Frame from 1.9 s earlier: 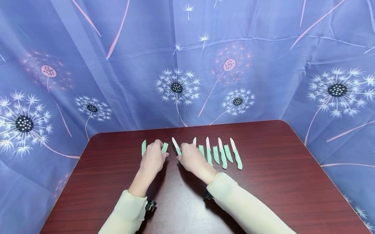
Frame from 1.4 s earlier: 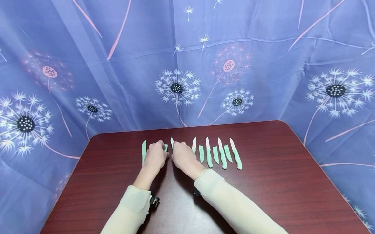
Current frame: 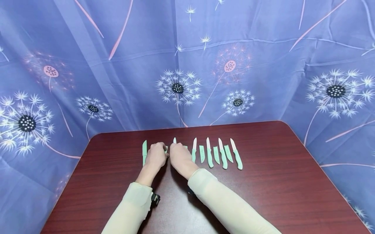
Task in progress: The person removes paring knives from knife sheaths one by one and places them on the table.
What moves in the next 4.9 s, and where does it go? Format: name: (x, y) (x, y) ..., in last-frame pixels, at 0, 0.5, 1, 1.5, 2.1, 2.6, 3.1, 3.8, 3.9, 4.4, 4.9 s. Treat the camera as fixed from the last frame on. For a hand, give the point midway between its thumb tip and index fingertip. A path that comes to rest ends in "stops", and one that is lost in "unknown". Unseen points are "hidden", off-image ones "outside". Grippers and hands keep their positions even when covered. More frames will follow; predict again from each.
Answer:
mint green paring knife: (175, 142) (176, 143) (177, 142) (179, 143) (182, 150) stops
mint green paring knife: (145, 157) (145, 157) (145, 157) (145, 157) (145, 157) (145, 157) (145, 154) (145, 153) (145, 153) (151, 153) (163, 152)
mint green knife sheath: (145, 148) (145, 148) (145, 148) (145, 148) (145, 148) (145, 148) (144, 150) (144, 149) (144, 149) (147, 147) (156, 148)
left hand: (169, 152) (169, 153) (170, 153) (165, 149) (146, 140) (143, 141) (147, 144) (145, 146) (145, 145) (147, 139) (153, 142)
right hand: (175, 154) (175, 154) (175, 155) (175, 154) (158, 161) (149, 166) (145, 166) (148, 167) (148, 166) (157, 161) (171, 158)

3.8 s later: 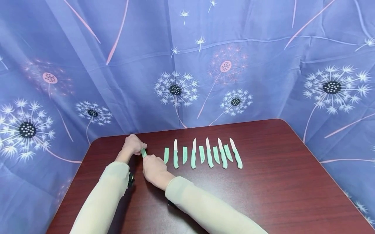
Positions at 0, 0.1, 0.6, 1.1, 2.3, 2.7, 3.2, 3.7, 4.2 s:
mint green paring knife: (145, 155) (145, 155) (150, 154) (162, 154) (198, 155) (202, 157) (205, 162) (204, 163) (203, 165)
mint green knife sheath: (143, 151) (143, 151) (146, 149) (155, 149) (185, 155) (189, 158) (191, 162) stops
left hand: (145, 148) (145, 147) (146, 141) (152, 143) (183, 157) (190, 160) (192, 164) (193, 166) (192, 168)
right hand: (148, 169) (148, 168) (157, 162) (170, 159) (205, 157) (210, 158) (212, 162) (211, 163) (208, 166)

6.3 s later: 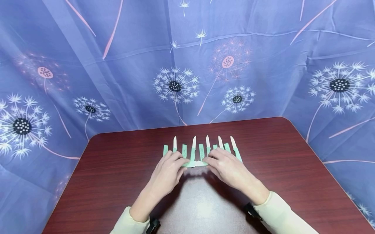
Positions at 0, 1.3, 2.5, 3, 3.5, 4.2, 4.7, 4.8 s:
mint green paring knife: (202, 163) (205, 162) (207, 160) (207, 160) (208, 158) stops
mint green knife sheath: (188, 164) (187, 163) (186, 162) (185, 162) (183, 161) (179, 160) (176, 158) (176, 158)
left hand: (189, 165) (187, 164) (186, 163) (185, 163) (184, 162) (181, 161) (177, 160) (175, 160)
right hand: (208, 164) (209, 162) (210, 161) (211, 162) (213, 160) stops

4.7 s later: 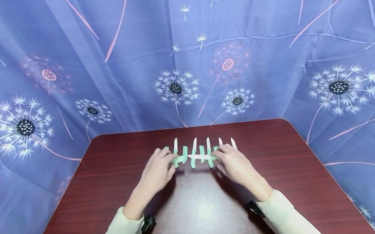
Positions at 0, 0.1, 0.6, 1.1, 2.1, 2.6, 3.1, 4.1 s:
mint green paring knife: (210, 157) (209, 157) (198, 153) (178, 152) (155, 149) (150, 145) (157, 143) (156, 154)
mint green knife sheath: (177, 159) (176, 159) (167, 157) (155, 153) (143, 152) (144, 153) stops
left hand: (177, 161) (176, 161) (166, 159) (156, 156) (145, 153) stops
right hand: (214, 160) (214, 159) (202, 156) (181, 156) (158, 155) (153, 153) (153, 157) (155, 156)

